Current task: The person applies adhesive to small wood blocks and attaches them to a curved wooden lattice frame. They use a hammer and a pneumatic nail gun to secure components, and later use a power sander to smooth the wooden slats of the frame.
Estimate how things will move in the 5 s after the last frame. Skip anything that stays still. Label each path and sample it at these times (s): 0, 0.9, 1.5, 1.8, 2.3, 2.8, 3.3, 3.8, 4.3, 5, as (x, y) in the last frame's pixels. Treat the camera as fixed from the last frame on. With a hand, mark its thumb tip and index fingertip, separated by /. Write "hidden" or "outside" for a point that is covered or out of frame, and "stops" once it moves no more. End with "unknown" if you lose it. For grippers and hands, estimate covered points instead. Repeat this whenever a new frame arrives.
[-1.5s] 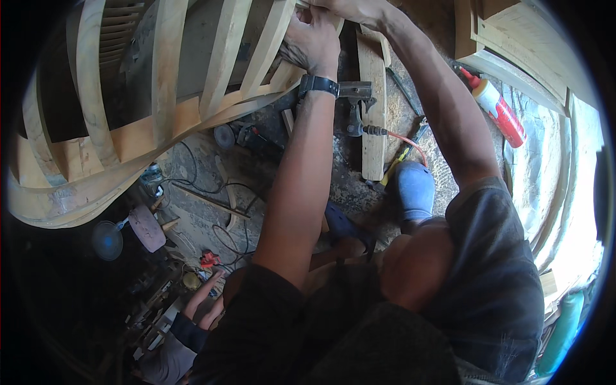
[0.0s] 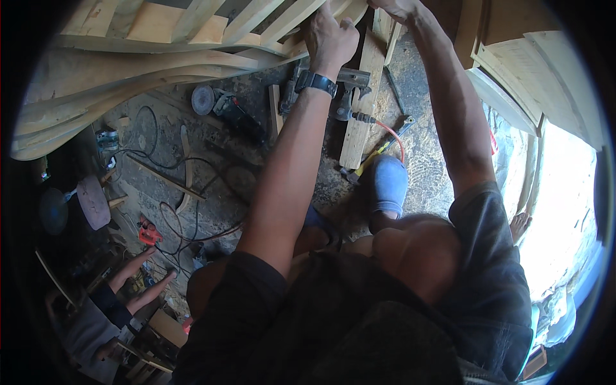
small wood block: hidden outside outside (350, 18) (353, 51) (361, 69) (414, 87) (398, 89) (396, 85) (381, 69)
red and white glue bottle: (492, 141) (492, 141) (492, 141) (492, 141) (473, 123) (500, 130) (531, 94) (521, 74) (518, 71) (530, 84)
left hand: (346, 18)/outside (356, 20)/outside (362, 37)/outside (371, 70)/(359, 43) (366, 58)/(355, 39) (374, 78)/(365, 59) (417, 99)/(413, 75) (414, 97)/(408, 70) (410, 94)/(402, 66) (359, 66)/(379, 66)
right hand: outside outside outside (357, 49)/(352, 37) (488, 121)/(473, 122) (508, 124)/(502, 123) (534, 92)/(544, 77) (527, 72)/(539, 51) (524, 70)/(534, 40) (543, 88)/(558, 61)

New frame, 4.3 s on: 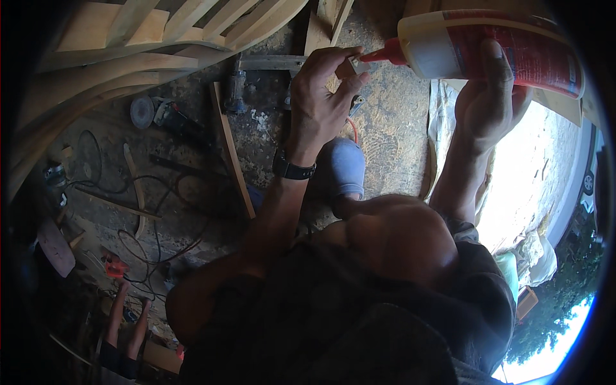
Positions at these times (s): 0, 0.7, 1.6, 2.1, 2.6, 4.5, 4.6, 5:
small wood block: (350, 67) (335, 52) (336, 52) (334, 51) (303, 24) hidden hidden hidden
red and white glue bottle: (486, 51) (494, 60) (493, 67) (493, 68) (425, 90) (434, 89) stops
left hand: (366, 76)/(356, 48) (311, 51)/(332, 49) (311, 53)/(336, 51) (308, 52)/(330, 48) (308, 27)/(301, 18) outside outside outside
right hand: (498, 53)/(506, 24) (512, 66)/(525, 41) (509, 82)/(535, 55) (512, 82)/(534, 56) (438, 89)/(427, 85) outside stops

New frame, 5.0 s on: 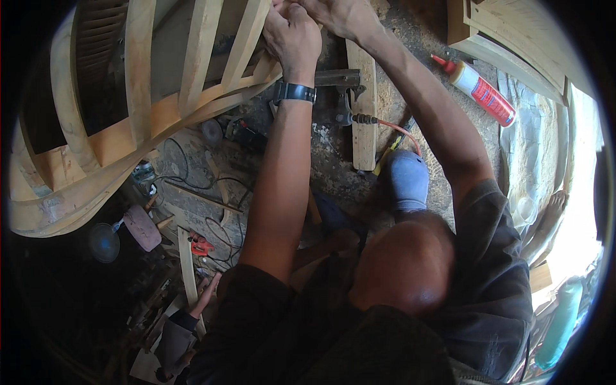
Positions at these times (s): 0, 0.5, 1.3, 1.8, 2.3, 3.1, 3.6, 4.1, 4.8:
claw hammer with yellow and black handle: (395, 143) (395, 143) (395, 143) (395, 143) (395, 143) (395, 143) (398, 140) (400, 137) (409, 142)
long narrow wooden strip: (314, 207) (314, 207) (314, 207) (314, 207) (314, 207) (314, 207) (314, 207) (314, 207) (289, 161)
left hand: outside outside outside outside outside outside (302, 42)/(276, 11) (288, 110)/(282, 102) (287, 162)/(273, 148)
right hand: outside outside outside outside outside outside (368, 129)/(361, 118) (378, 171)/(374, 163) (378, 165)/(379, 158)

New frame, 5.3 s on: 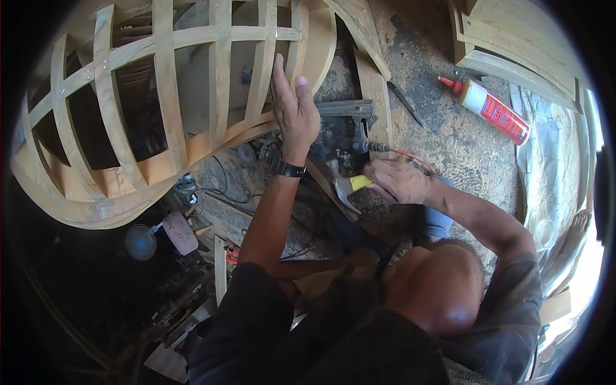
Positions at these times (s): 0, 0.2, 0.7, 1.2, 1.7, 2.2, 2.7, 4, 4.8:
small wood block: (288, 34) (282, 39) (282, 39) (283, 39) (283, 39) (282, 41) (283, 41) (282, 42) (278, 42)
claw hammer with yellow and black handle: (385, 179) (353, 73) (339, 52) (341, 36) (344, 41) (344, 35) (346, 46) (345, 41) (355, 80)
left hand: (300, 79)/(282, 59) (278, 53)/(273, 43) (281, 40)/(282, 40) (279, 42)/(275, 43) (279, 42)/(280, 41) (276, 44)/(278, 41) (276, 43)/(280, 42) (276, 48)/(282, 43) (301, 44)/(290, 41)
right hand: (375, 180)/(368, 170) (340, 80)/(338, 64) (324, 66)/(323, 33) (330, 51)/(323, 26) (330, 55)/(323, 37) (326, 45)/(321, 32) (326, 51)/(325, 40) (324, 46)/(325, 42) (314, 83)/(301, 69)

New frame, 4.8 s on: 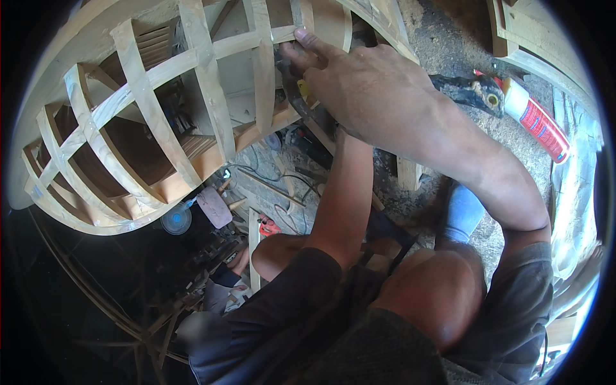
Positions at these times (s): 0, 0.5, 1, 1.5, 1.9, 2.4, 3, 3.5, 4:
small wood block: (285, 34) (287, 32) (288, 31) (288, 30) (290, 31) (293, 28) stops
claw hammer with yellow and black handle: (371, 90) (352, 83) (352, 81) (359, 96) (451, 132) (430, 132) (344, 86) (342, 88) (357, 92)
left hand: (312, 35)/(300, 29) (314, 34)/(298, 30) (318, 34)/(299, 31) (321, 38)/(299, 35) (307, 50)/(294, 34) (285, 30)/(288, 22) (283, 30)/(290, 23) (284, 31)/(292, 23) (276, 35)/(290, 20)
right hand: (327, 85)/(311, 68) (324, 70)/(323, 61) (342, 83)/(323, 68) (350, 93)/(329, 70) (450, 131)/(453, 110) (433, 112)/(435, 99) (347, 63)/(356, 59) (351, 64)/(358, 58) (367, 67)/(373, 60)

